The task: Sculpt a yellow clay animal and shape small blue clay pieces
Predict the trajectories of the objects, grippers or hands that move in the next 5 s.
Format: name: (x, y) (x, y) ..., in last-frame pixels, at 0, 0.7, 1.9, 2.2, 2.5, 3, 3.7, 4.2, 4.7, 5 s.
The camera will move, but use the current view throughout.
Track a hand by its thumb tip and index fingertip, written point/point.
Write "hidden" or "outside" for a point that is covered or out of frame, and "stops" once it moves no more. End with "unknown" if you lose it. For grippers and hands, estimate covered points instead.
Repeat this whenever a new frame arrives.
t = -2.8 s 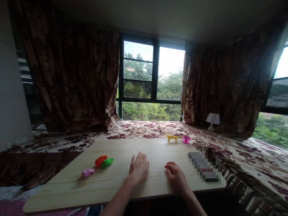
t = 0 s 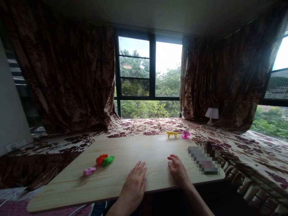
left hand: (146, 178)/(148, 168) (139, 173)/(141, 163) (156, 161)/(155, 155) unknown

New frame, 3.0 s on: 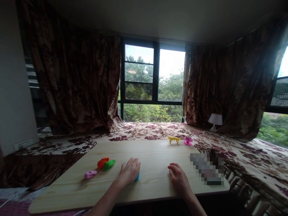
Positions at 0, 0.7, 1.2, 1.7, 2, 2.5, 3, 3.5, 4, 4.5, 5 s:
blue clay piece: (136, 177) (137, 176) hidden hidden hidden (135, 183) (145, 174) (145, 176) stops
left hand: (140, 168)/(140, 161) (148, 162)/(148, 156) (150, 172)/(150, 163) (150, 191)/(149, 174) (150, 163)/(147, 156) (152, 188)/(148, 171) (151, 173)/(146, 163) (148, 161)/(144, 155) (150, 179)/(146, 166) (149, 177)/(146, 165) (147, 163)/(144, 157)

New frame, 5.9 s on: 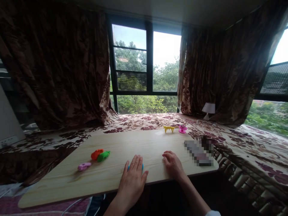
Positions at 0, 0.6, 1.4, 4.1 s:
blue clay piece: (136, 167) (141, 165) (135, 169) (142, 180)
left hand: (146, 167)/(142, 156) (144, 166)/(142, 155) (146, 171)/(143, 158) (136, 185)/(137, 176)
right hand: (165, 157)/(162, 156) (166, 158)/(162, 157) (165, 158)/(161, 157) (150, 181)/(148, 171)

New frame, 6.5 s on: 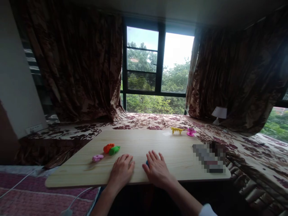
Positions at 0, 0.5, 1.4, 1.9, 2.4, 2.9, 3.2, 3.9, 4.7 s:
blue clay piece: (148, 163) (152, 170) (153, 168) (156, 162) (157, 169) (157, 168) (156, 162) stops
left hand: (133, 161)/(134, 158) (133, 161)/(134, 157) (143, 153)/(143, 147) (156, 166)/(154, 154) (158, 184)/(157, 165) (158, 188)/(158, 167) (160, 170)/(156, 156) stops
right hand: (145, 165)/(147, 155) (144, 178)/(145, 162) (155, 171)/(153, 156) (158, 172)/(158, 158) (162, 203)/(159, 169) (165, 192)/(158, 169) (159, 191)/(157, 158) (161, 191)/(158, 157) (163, 194)/(158, 157)

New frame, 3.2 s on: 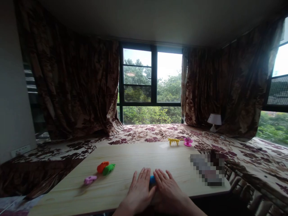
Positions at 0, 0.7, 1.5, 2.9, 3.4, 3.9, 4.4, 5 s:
blue clay piece: (152, 179) (152, 178) (152, 179) (150, 179) (150, 178) (151, 181) (152, 187) (150, 184)
left hand: (157, 189)/(152, 172) (156, 186)/(152, 170) (157, 187)/(151, 171) (132, 180)/(134, 173) (128, 181)/(130, 177) (129, 182)/(131, 179) (130, 183)/(131, 180) (130, 184)/(132, 181)
right hand: (156, 214)/(153, 174) (159, 214)/(154, 173) outside/(155, 174) (146, 209)/(149, 173) (144, 194)/(148, 172) (145, 198)/(148, 177) outside/(146, 188) (144, 208)/(146, 181)

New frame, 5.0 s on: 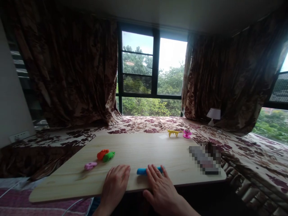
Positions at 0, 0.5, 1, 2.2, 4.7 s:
blue clay piece: (149, 171) (147, 160) (148, 163) (151, 167) hidden
right hand: (143, 192)/(146, 168) (142, 162)/(146, 152) (142, 171)/(146, 157) (145, 188)/(147, 166) (188, 128)/(188, 129)

